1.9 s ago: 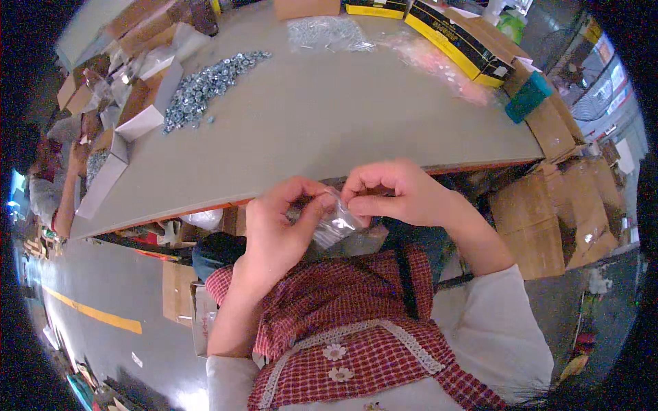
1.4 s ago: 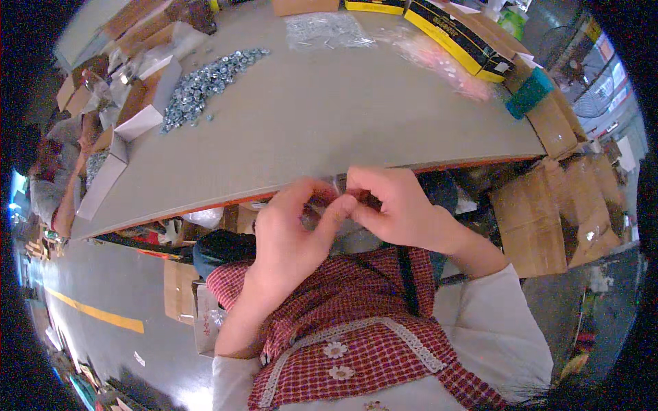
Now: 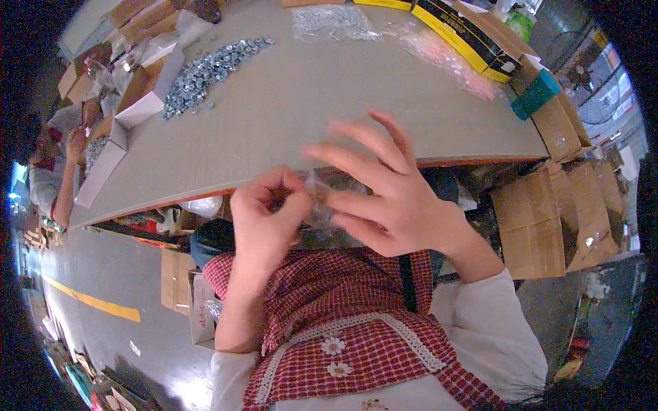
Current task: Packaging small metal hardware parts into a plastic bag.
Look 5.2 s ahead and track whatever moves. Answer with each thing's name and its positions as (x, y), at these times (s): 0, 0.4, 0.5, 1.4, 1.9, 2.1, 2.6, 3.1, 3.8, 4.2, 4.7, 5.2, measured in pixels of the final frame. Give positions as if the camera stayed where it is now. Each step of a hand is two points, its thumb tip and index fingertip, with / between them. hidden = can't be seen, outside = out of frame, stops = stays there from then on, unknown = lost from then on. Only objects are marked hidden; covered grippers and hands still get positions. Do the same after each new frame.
small clear zip bag: (318, 200) (328, 181) (311, 165) (238, 224) (266, 227) hidden hidden hidden hidden hidden hidden hidden
handful of silver nuts: hidden hidden hidden (208, 101) (226, 104) (232, 99) hidden hidden hidden hidden hidden hidden
handful of silver screws: hidden hidden hidden hidden hidden hidden hidden hidden hidden (342, 65) (346, 69) (325, 214)
left hand: (308, 195)/(303, 198) (300, 161)/(314, 159) (275, 160)/(289, 161) (249, 216)/(238, 218) (274, 218)/(264, 218) (310, 224)/(302, 220) (365, 226)/(352, 208) (361, 228)/(349, 216) (362, 224)/(349, 214) (359, 222)/(345, 215) (361, 225)/(350, 215) (358, 217)/(344, 201)
right hand: (346, 214)/(343, 202) (354, 203)/(346, 190) (350, 200)/(336, 184) (204, 111)/(206, 88) (233, 96)/(225, 86) (232, 86)/(227, 84) (288, 148)/(308, 159) (328, 73)/(336, 52) (314, 71)/(318, 48) (340, 55)/(334, 45) (332, 53)/(323, 69) (349, 151)/(359, 193)

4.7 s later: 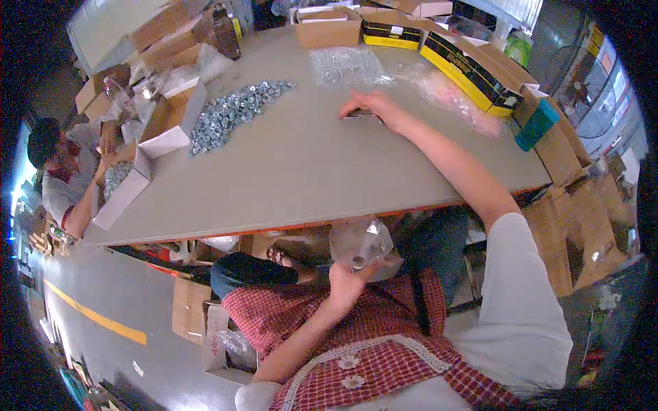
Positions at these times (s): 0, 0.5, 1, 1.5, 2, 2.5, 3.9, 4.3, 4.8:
small clear zip bag: hidden hidden hidden (320, 297) (345, 265) (383, 264) (562, 194) hidden hidden
handful of silver screws: (360, 114) (351, 253) hidden hidden hidden hidden hidden hidden hidden
left hand: (377, 262)/(366, 253) (374, 254)/(361, 240) (371, 251)/(361, 241) (351, 306)/(337, 277) (329, 256)/(327, 254) (372, 249)/(370, 248) (297, 165)/(301, 164) (309, 171)/(304, 164) (334, 185)/(327, 165)
right hand: (347, 100)/(339, 115) (373, 198)/(380, 234) (377, 213)/(379, 233) (340, 297)/(331, 292) (356, 257)/(362, 242) (391, 254)/(394, 244) (551, 204)/(549, 198) (418, 119)/(424, 97) (413, 183)/(417, 153)

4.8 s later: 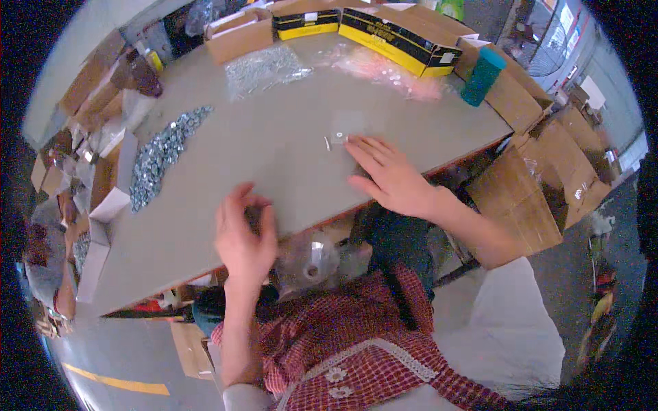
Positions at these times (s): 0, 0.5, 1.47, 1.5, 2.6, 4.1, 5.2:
small clear zip bag: (347, 127) (347, 184) (318, 262) (319, 266) (323, 266) (247, 288) hidden
clear plastic funnel: (309, 259) (309, 259) (309, 259) (309, 259) hidden hidden (350, 250)
single silver screw: (328, 143) (278, 128) (187, 175) (187, 175) (187, 175) (187, 175) hidden
left hand: (268, 209)/(255, 190) (325, 198)/(303, 159) (304, 256)/(304, 238) (302, 256)/(302, 238) (316, 264)/(317, 265) (254, 275)/(239, 270) (360, 270)/(326, 245)
right hand: (355, 179)/(353, 145) (373, 207)/(370, 193) (332, 250)/(330, 239) (332, 252)/(331, 242) (324, 275)/(339, 275) (268, 284)/(256, 280) (205, 135)/(208, 107)

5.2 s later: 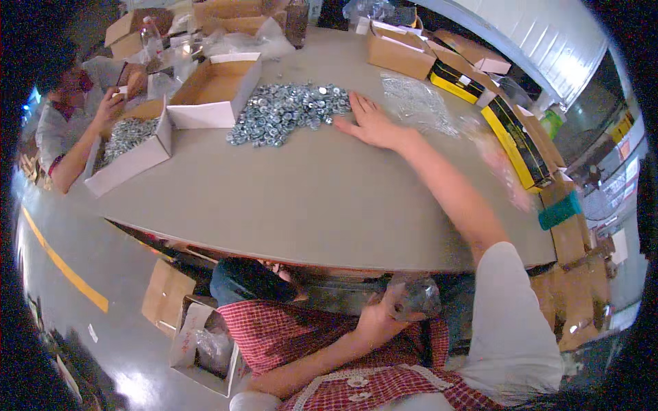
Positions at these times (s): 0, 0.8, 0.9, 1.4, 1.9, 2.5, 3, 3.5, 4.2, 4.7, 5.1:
clear plastic funnel: (414, 296) (404, 292) (403, 291) (399, 287) (399, 289) stops
handful of silver nuts: hidden (367, 142) (379, 145) (416, 204) hidden hidden hidden hidden hidden hidden hidden
handful of silver screws: hidden hidden hidden hidden hidden (409, 122) (415, 136) (413, 145) (411, 158) (436, 308) hidden
left hand: (417, 317)/(402, 284) (413, 311)/(399, 291) (412, 310)/(399, 292) (410, 308)/(398, 293) (414, 297)/(398, 275) (400, 299)/(390, 284) (406, 299)/(392, 286) (406, 298)/(390, 284) (403, 299)/(389, 285) (410, 295)/(396, 283) (402, 290)/(392, 274)
right hand: (345, 120)/(357, 96) (374, 146)/(356, 132) (385, 157)/(363, 136) (429, 226)/(400, 199) (458, 156)/(463, 142) (411, 133)/(405, 112) (431, 155)/(420, 128) (393, 140)/(397, 113) (403, 127)/(387, 137) (459, 258)/(447, 297) (423, 319)/(409, 305)

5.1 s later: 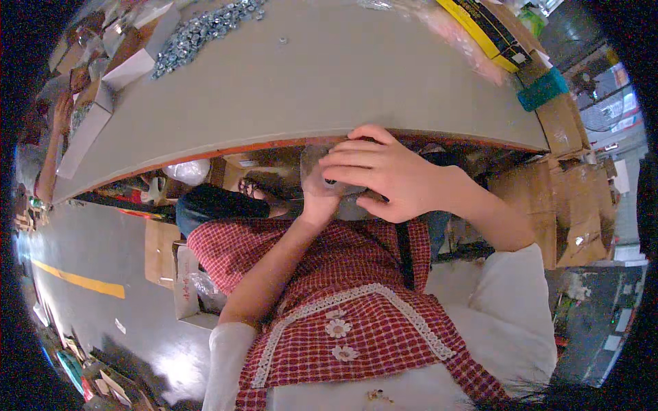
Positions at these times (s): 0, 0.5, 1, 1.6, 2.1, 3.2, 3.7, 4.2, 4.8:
small clear zip bag: hidden (283, 221) (319, 187) (344, 180) (564, 173) hidden hidden hidden hidden
small clear zip bag: hidden hidden hidden hidden hidden (465, 78) (411, 116) (371, 171) (378, 148)
left hand: (353, 176)/(339, 159) (315, 240)/(302, 185) (297, 175)/(292, 163) (328, 161)/(322, 155) (283, 63)/(262, 42) (298, 67)/(289, 44) (342, 110)/(344, 75) (366, 152)/(362, 142) (380, 165)/(370, 160)
right hand: (364, 197)/(335, 179) (316, 233)/(304, 220) (334, 170)/(338, 158) (376, 180)/(379, 169) (551, 177)/(551, 174) (463, 95)/(466, 86) (415, 151)/(415, 135) (397, 174)/(397, 169) (377, 190)/(393, 178)

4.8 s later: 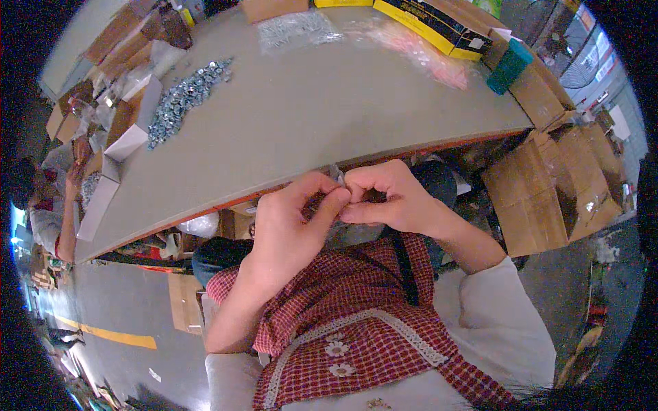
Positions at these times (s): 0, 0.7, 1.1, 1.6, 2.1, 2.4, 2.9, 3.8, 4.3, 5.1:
small clear zip bag: (338, 183) (360, 199) (342, 205) (322, 213) (302, 220) (300, 208) (236, 187) hidden hidden hidden
left hand: (342, 198)/(335, 195) (344, 196)/(340, 202) (340, 219)/(332, 220) (317, 212)/(306, 212) (283, 195)/(296, 191) (267, 186)/(278, 187) (233, 192)/(214, 177) (325, 234)/(316, 226) (356, 226)/(339, 212) (352, 220)/(335, 212)
right hand: (344, 220)/(359, 205) (354, 195)/(368, 208) (354, 219)/(355, 205) (339, 198)/(327, 182) (326, 215)/(318, 208) (338, 207)/(325, 199) (277, 213)/(253, 195) (234, 108)/(228, 87) (276, 132)/(266, 127) (270, 64)/(284, 42)

